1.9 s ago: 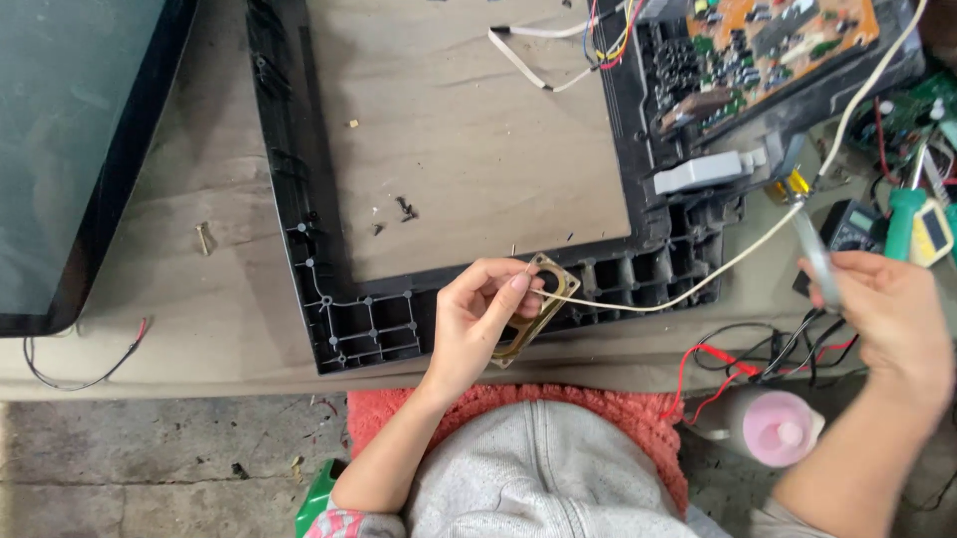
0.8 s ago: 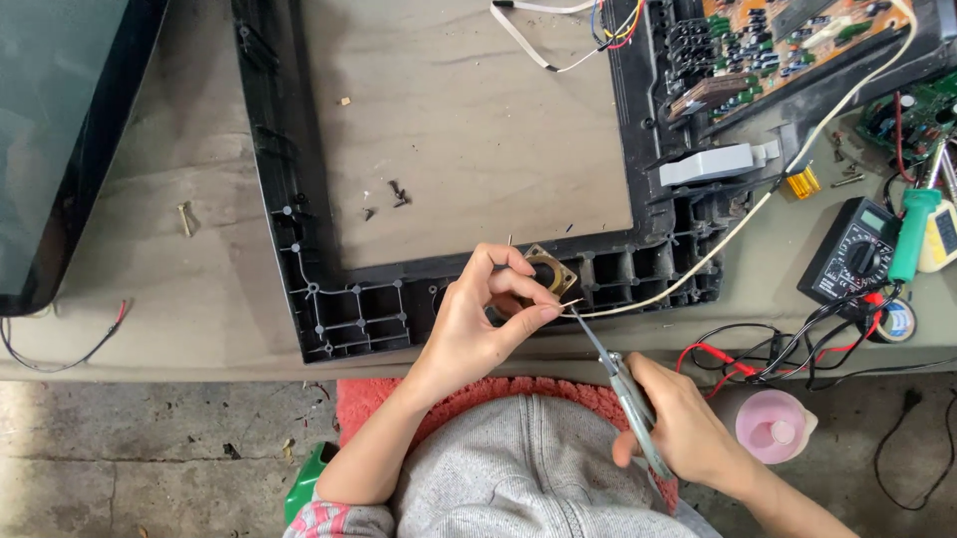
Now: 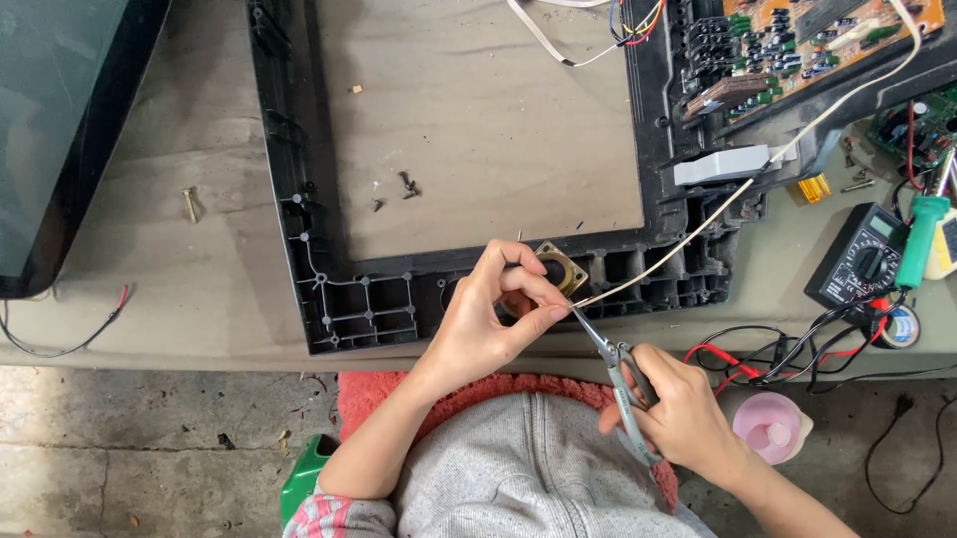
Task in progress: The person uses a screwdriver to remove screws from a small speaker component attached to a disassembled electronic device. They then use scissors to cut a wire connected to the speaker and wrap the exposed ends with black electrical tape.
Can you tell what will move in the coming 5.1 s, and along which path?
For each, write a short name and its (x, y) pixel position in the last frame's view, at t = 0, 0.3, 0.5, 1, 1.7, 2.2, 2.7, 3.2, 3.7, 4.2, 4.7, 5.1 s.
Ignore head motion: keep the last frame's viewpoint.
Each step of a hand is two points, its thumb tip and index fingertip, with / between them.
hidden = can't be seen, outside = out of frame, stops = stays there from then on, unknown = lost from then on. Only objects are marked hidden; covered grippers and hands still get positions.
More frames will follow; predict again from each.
grey-handled scissors: (619, 371) (619, 368) (624, 365) (628, 345) (606, 365) (608, 372) (611, 344) (609, 354) (678, 341) (853, 236) (777, 217) (777, 217)
small oval speaker in a brass frame: (550, 276) (554, 277) (557, 276) (556, 277) (548, 278) (547, 276) (548, 276) (557, 269) (540, 280) (526, 288) (516, 286) (523, 277)
long white wire: (730, 202) (732, 202) (734, 191) (739, 202) (745, 219) (755, 228) (714, 205) (703, 200) (691, 205) (687, 200) (687, 200) (691, 222)
left hand: (562, 306)/(537, 278) (564, 307)/(537, 280) (566, 305)/(544, 274) (560, 301)/(537, 280) (541, 303)/(520, 280) (541, 299)/(526, 272) (592, 302)/(551, 298) (598, 293)/(532, 299) (589, 292)/(529, 289) (449, 280)/(455, 265) (499, 284)/(499, 278) (498, 263)/(504, 271)
right hand: (603, 411)/(638, 403) (592, 410)/(643, 389) (593, 403)/(653, 387) (600, 383)/(668, 348) (607, 390)/(636, 394) (646, 411)/(614, 413) (600, 371)/(618, 364) (588, 374)/(582, 374) (669, 358)/(644, 355) (807, 269)/(851, 282) (636, 356)/(603, 318) (529, 301)/(529, 298)

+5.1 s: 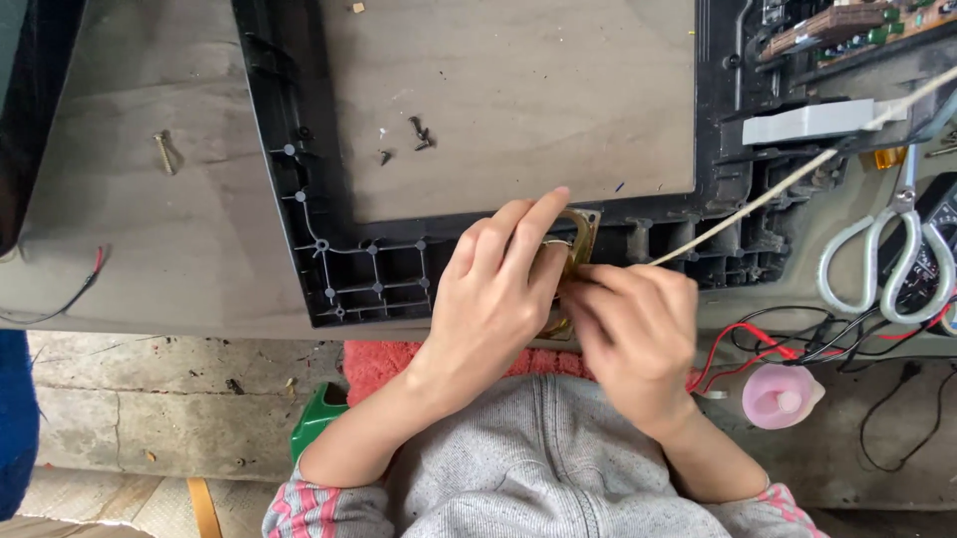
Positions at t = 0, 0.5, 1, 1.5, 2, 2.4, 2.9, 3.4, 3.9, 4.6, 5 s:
small oval speaker in a brass frame: (571, 263) (581, 271) (572, 268) (578, 268) (561, 253) (541, 247) (528, 248) (520, 245) (526, 246) (523, 243) (513, 245)
long white wire: (770, 196) (827, 215) (774, 209) (778, 201) (799, 207) (749, 185) (756, 199) (745, 195) (746, 215) (742, 212) (725, 178)
left hand: (545, 246)/(550, 255) (553, 238)/(558, 248) (548, 248)/(542, 247) (567, 244)/(568, 249) (539, 256)/(538, 259) (525, 257)/(528, 263) (512, 252)/(515, 257) (506, 254)/(506, 252) (506, 254)/(502, 257) (504, 257)/(505, 250) (495, 259)/(502, 252)
right hand: (576, 290)/(576, 288) (657, 261)/(660, 248) (596, 260)/(587, 246) (599, 251)/(593, 240) (578, 247)/(572, 254) (554, 249)/(549, 255) (548, 244)/(544, 255) (530, 255)/(540, 263) (528, 249)/(535, 261) (520, 259)/(522, 266) (527, 253)/(527, 264)

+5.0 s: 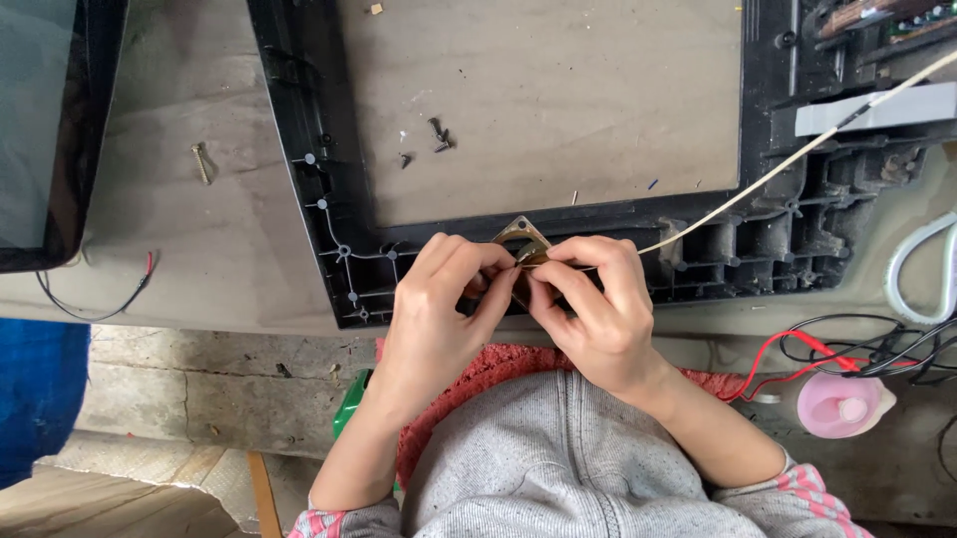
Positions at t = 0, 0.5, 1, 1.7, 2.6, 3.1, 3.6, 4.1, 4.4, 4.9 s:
small oval speaker in a brass frame: (523, 257) (519, 259) (521, 259) (524, 257) (529, 260) (519, 267) (517, 275) (523, 282) (529, 283) (540, 287)
long white wire: (770, 175) (760, 187) (783, 227) (769, 189) (782, 196) (758, 200) (733, 175) (723, 186) (730, 183) (744, 173)
left hand: (506, 271)/(512, 264) (500, 273)/(503, 270) (502, 269)/(506, 262) (509, 272)/(508, 267) (512, 276)/(508, 267) (501, 307)/(495, 289) (521, 301)/(498, 287) (507, 284)/(499, 275) (509, 287)/(504, 276) (509, 287)/(518, 273)
right hand: (539, 265)/(538, 276) (540, 267)/(535, 277) (515, 274)/(530, 282) (533, 270)/(532, 283) (529, 282)/(535, 275) (532, 274)/(529, 266) (529, 272)/(523, 271) (535, 270)/(525, 268) (541, 267)/(532, 267) (552, 271)/(540, 271)

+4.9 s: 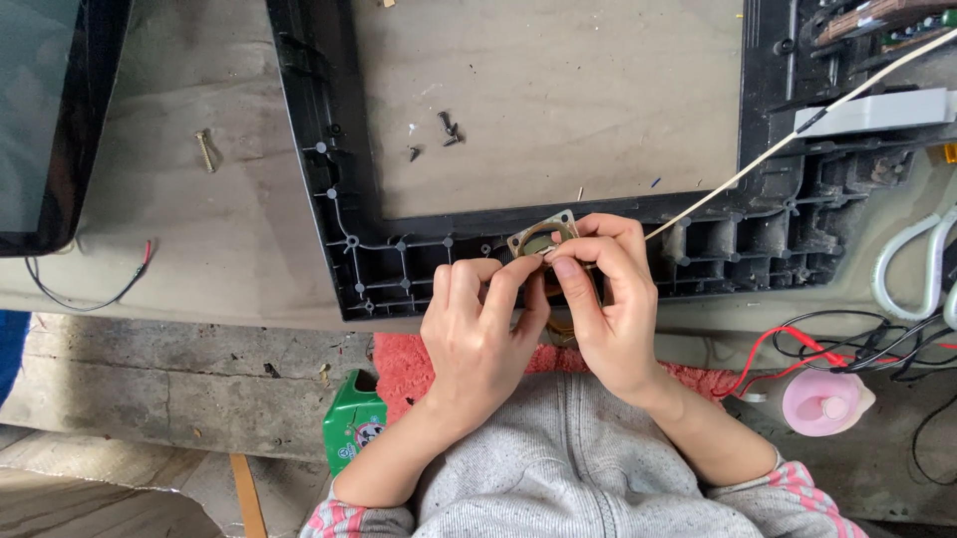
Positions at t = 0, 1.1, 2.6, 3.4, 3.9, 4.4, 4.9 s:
small oval speaker in a brass frame: (553, 273) (549, 263) (542, 236) (548, 230) (559, 250) stops
long white wire: (755, 163) (716, 164) (655, 172) (680, 168) (774, 238) (782, 222) (777, 216)
left hand: (522, 274)/(532, 259) (525, 258)/(521, 264) (527, 254)/(519, 236) (565, 260)/(549, 223) (551, 311)/(552, 285) (498, 280)/(508, 268) (543, 296)/(550, 279)
right hand: (566, 258)/(553, 259) (563, 244)/(558, 249) (558, 240)/(560, 238) (580, 252)/(578, 258) (582, 291)/(577, 295) (585, 275)/(588, 284) (583, 282)/(581, 286)

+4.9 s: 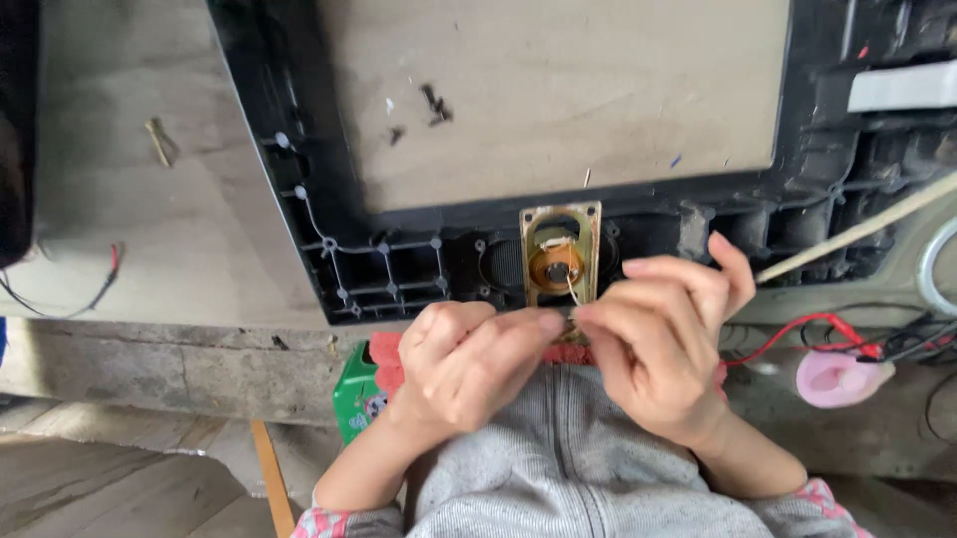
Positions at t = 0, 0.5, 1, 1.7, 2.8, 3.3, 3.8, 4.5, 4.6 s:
small oval speaker in a brass frame: (559, 271) (556, 264) (553, 262) (556, 259) (557, 258) (557, 251) (560, 257) (585, 256) (586, 255)
long white wire: (837, 241) (816, 215) (808, 216) (801, 184) (748, 228) (791, 202) (771, 182) (857, 198) (859, 195)
left hand: (539, 331)/(548, 312) (534, 341)/(542, 323) (547, 329)/(538, 329) (525, 329)/(546, 357) (528, 353)/(536, 370) (537, 303)/(548, 311) (537, 335)/(542, 340) (566, 233)/(577, 226) (565, 239)/(570, 235)
right hand: (587, 308)/(585, 310) (589, 314)/(583, 310) (578, 339)/(576, 318) (586, 305)/(575, 318) (574, 331)/(572, 302) (583, 316)/(570, 313) (585, 303)/(588, 296) (600, 281)/(597, 291) (603, 278)/(601, 288)

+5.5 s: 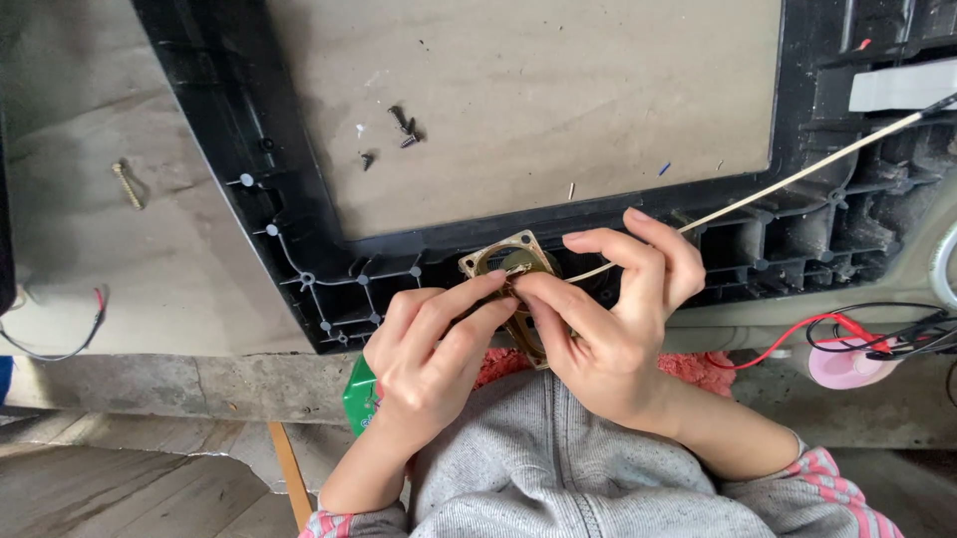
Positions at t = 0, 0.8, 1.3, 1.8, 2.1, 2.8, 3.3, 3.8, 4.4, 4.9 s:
small oval speaker in a brass frame: (516, 284) (538, 293) (540, 297) (534, 294) (519, 291) (498, 284) (492, 284) (475, 286) (459, 297) (462, 295)
long white wire: (785, 182) (788, 207) (793, 220) (794, 265) (772, 239) (700, 245) (680, 252) (622, 254) (608, 252) (603, 253)
left hand: (489, 307)/(508, 298) (511, 283)/(502, 296) (504, 294)/(496, 285) (494, 294)/(492, 286) (489, 295)/(488, 295) (475, 289)/(477, 271) (467, 285)/(461, 279) (436, 289)/(433, 281) (416, 309)/(411, 286) (437, 323)/(431, 307)
right hand: (541, 276)/(524, 284) (536, 279)/(543, 304) (532, 294)/(543, 305) (522, 296)/(533, 306) (527, 290)/(516, 303) (504, 282)/(499, 301) (492, 295)/(495, 301) (478, 295)/(492, 298) (476, 283)/(479, 288) (470, 289)/(474, 288)

